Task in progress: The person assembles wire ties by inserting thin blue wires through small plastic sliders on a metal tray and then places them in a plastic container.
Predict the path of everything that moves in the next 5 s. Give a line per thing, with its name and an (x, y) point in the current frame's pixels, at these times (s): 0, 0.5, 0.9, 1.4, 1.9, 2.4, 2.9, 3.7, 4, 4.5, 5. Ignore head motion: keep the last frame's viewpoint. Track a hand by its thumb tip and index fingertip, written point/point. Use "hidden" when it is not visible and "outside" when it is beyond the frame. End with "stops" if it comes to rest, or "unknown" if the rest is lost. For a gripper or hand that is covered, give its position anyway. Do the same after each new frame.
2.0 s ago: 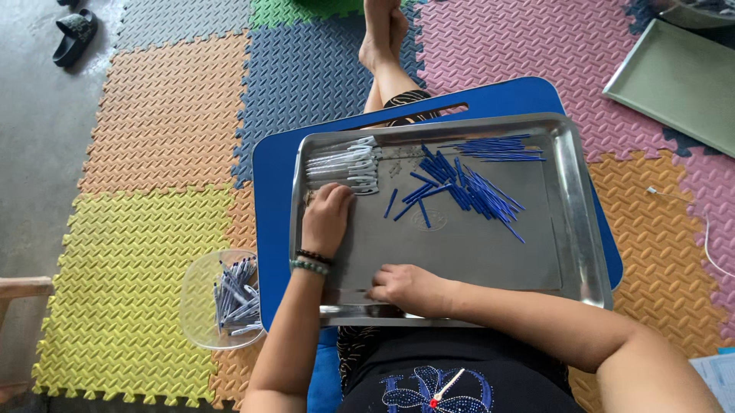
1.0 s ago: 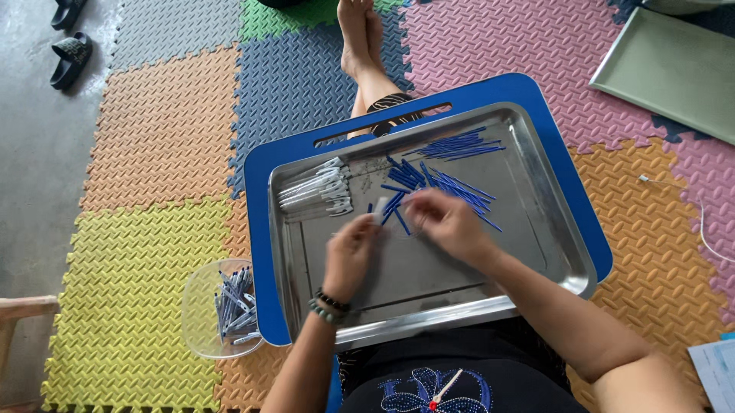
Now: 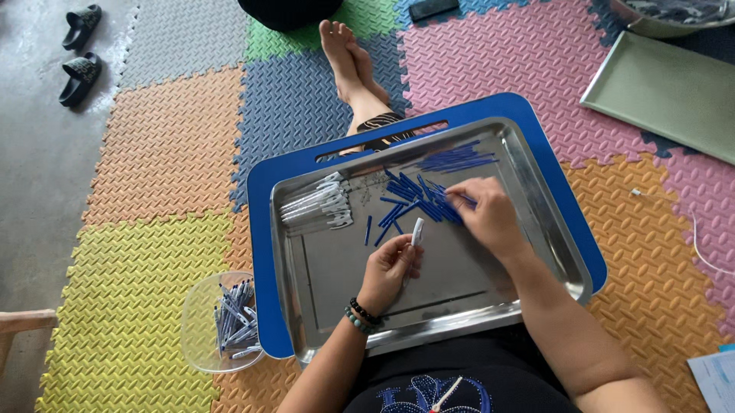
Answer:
clear pen barrel with white clip: (413, 243) (423, 248) (411, 259) (418, 271) (422, 275) (426, 277) (415, 267) (412, 269) (411, 265) (407, 258) (411, 257)
thin blue pen refill: hidden hidden (449, 200) (437, 218) (443, 221) (446, 228) hidden hidden hidden hidden hidden
short blue pen plunger: hidden hidden hidden hidden hidden hidden hidden hidden (452, 207) (426, 220) (420, 225)
left hand: (412, 248)/(418, 238) (418, 262)/(411, 228) (411, 265)/(403, 221) (417, 270)/(418, 231) (419, 275)/(425, 235) (425, 283)/(437, 243) (416, 264)/(408, 222) (413, 265)/(414, 230) (411, 263)/(404, 223) (410, 259)/(411, 230) (413, 262)/(414, 231)
right hand: (447, 196)/(448, 194) (471, 201)/(473, 198) (456, 194)/(461, 194) (462, 192)/(454, 206) (467, 191)/(458, 206) (455, 198)/(441, 207) (434, 216)/(427, 205) (440, 222)/(436, 209) (433, 206)/(435, 203) (425, 221)/(417, 213) (426, 226)/(416, 223)

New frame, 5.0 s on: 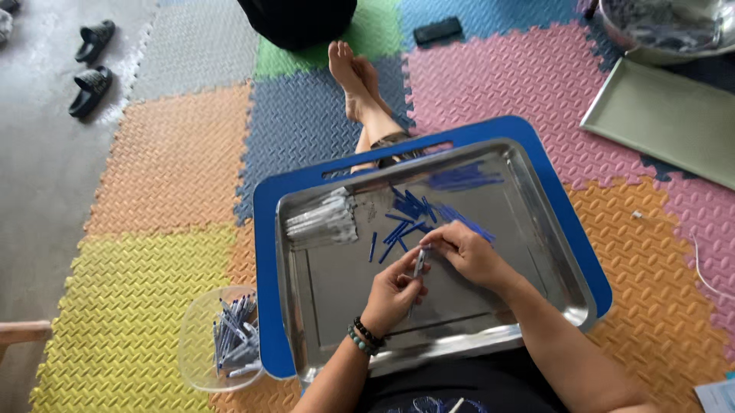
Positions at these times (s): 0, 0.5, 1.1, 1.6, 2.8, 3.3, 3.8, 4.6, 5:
clear pen barrel with white clip: (417, 275) (423, 284) (422, 283) (424, 273) (429, 265) (429, 267) (411, 256) hidden hidden
left hand: (419, 280)/(421, 249) (430, 282)/(432, 256) (428, 280)/(429, 263) (428, 280)/(429, 262) (428, 279)/(431, 270) (428, 280)/(429, 271) (408, 277)/(412, 266) (296, 254)/(300, 246) (328, 251)/(330, 240)
right hand: (433, 245)/(423, 242) (430, 246)/(424, 229) (429, 245)/(421, 223) (430, 245)/(428, 225) (437, 226)/(436, 234) (438, 229)/(435, 236) (435, 226)/(429, 229) (379, 221)/(379, 221) (380, 216)/(383, 215)

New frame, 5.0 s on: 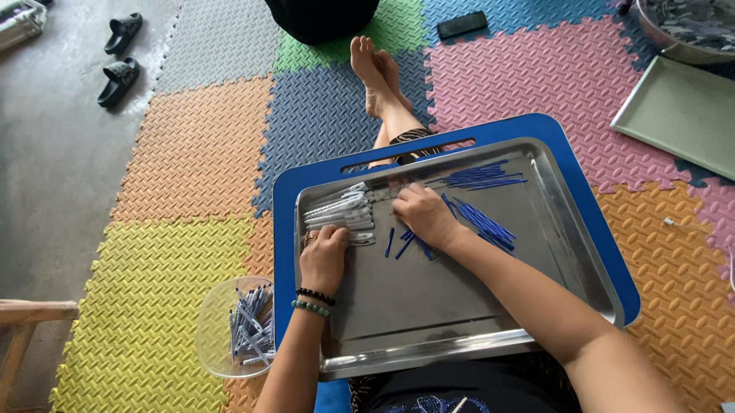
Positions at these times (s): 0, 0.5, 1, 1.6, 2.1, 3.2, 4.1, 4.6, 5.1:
clear pen barrel with white clip: (347, 240) (383, 228) (438, 256) (430, 252) (429, 253) (437, 273) (424, 252) (414, 248) (425, 260)
short blue pen plunger: hidden hidden hidden hidden hidden hidden hidden (460, 233) (438, 228)
left hand: (344, 245)/(347, 234) (381, 238)/(385, 225) (442, 266)/(444, 249) (433, 262)/(434, 245) (434, 262)/(434, 244) (441, 280)/(447, 263) (425, 261)/(426, 237) (420, 256)/(400, 218) (429, 264)/(424, 228)
right hand: (397, 212)/(400, 210) (437, 223)/(433, 214) (442, 223)/(445, 218) (489, 210)/(491, 207) (477, 211)/(473, 208) (474, 212)/(480, 194) (446, 231)/(440, 223) (453, 237)/(454, 230) (450, 229)/(449, 227)

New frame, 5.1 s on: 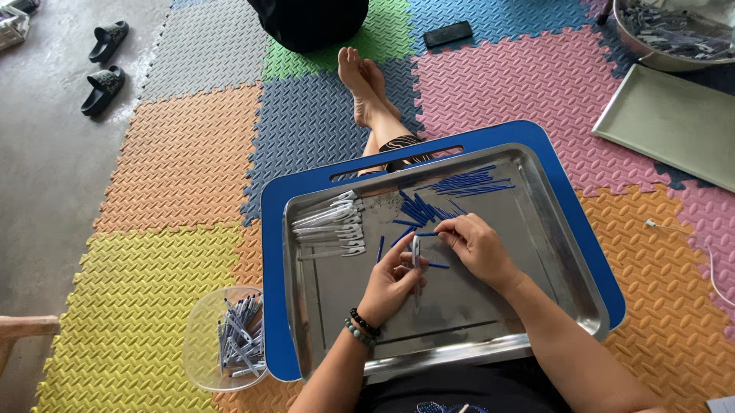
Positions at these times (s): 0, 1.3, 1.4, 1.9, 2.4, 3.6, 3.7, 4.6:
short blue pen plunger: (428, 234) (442, 239) (443, 240) (442, 238) (442, 237) hidden hidden hidden
left hand: (420, 270)/(414, 234) (434, 282)/(437, 259) (433, 282)/(436, 257) (432, 280)/(435, 257) (431, 280)/(434, 258) (429, 277)/(431, 259) (424, 278)/(428, 260) (341, 257)/(343, 248)
right hand: (440, 234)/(438, 233) (441, 230)/(441, 231) (440, 228)/(439, 229) (445, 226)/(443, 228) (443, 226)/(439, 227) (430, 238)/(435, 250) (432, 235)/(432, 246) (394, 227)/(398, 222)

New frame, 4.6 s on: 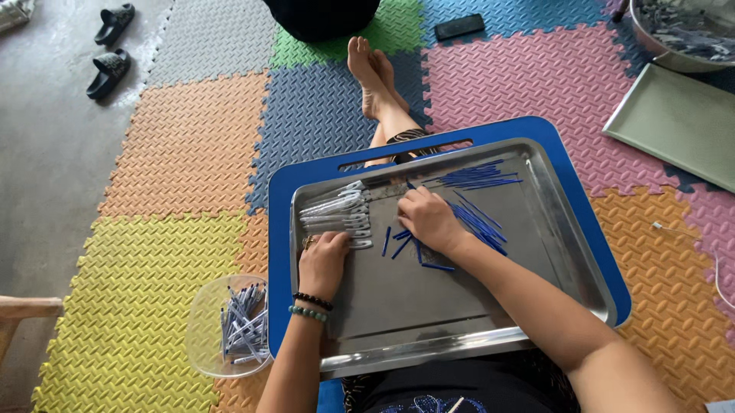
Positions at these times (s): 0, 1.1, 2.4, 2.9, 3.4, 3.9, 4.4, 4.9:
clear pen barrel with white clip: (345, 244) (432, 264) (430, 263) (424, 257) (425, 260) (426, 264) (428, 270) (428, 270)
thin blue pen refill: hidden hidden hidden hidden hidden (487, 236) (459, 239) (437, 231)
left hand: (347, 248)/(349, 238) (432, 274)/(432, 237) (432, 271)/(430, 239) (427, 264)/(422, 237) (430, 267)/(426, 241) (430, 267)/(426, 240) (434, 275)/(434, 243) (432, 277)/(434, 245)
right hand: (401, 219)/(405, 214) (437, 230)/(439, 226) (488, 262)/(489, 256) (489, 256)/(486, 248) (487, 259)/(485, 252) (491, 238)/(486, 233) (489, 240)/(481, 238) (459, 215)/(453, 204)

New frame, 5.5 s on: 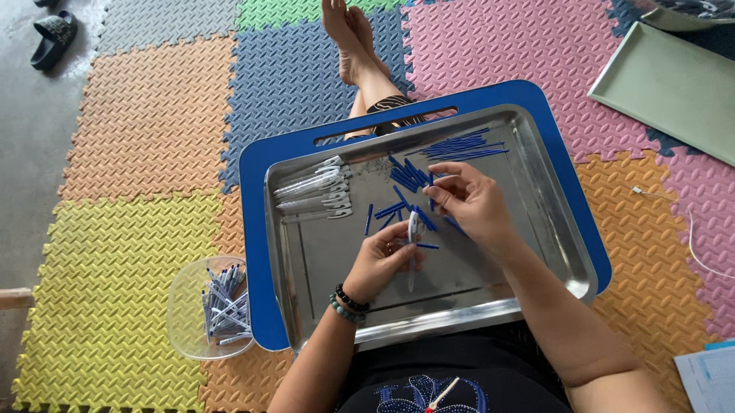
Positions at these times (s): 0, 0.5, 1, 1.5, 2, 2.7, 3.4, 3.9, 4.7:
clear pen barrel with white clip: (412, 243) (413, 246) (416, 247) (418, 244) (419, 241) (422, 232) stops
short blue pen plunger: (432, 190) (435, 194) (427, 205) (429, 210) (428, 211) hidden hidden hidden hidden
left hand: (416, 248)/(414, 224) (419, 250)/(418, 226) (420, 253)/(420, 228) (423, 254)/(424, 228) (422, 250)/(426, 229) (418, 248)/(423, 239) stops
right hand: (425, 190)/(430, 169) (437, 192)/(434, 178) (429, 201)/(432, 186) (428, 201)/(429, 193) (428, 202)/(433, 198) (435, 195)/(436, 200) (434, 197)/(437, 206) (436, 195)/(431, 201) (431, 196)/(438, 210)

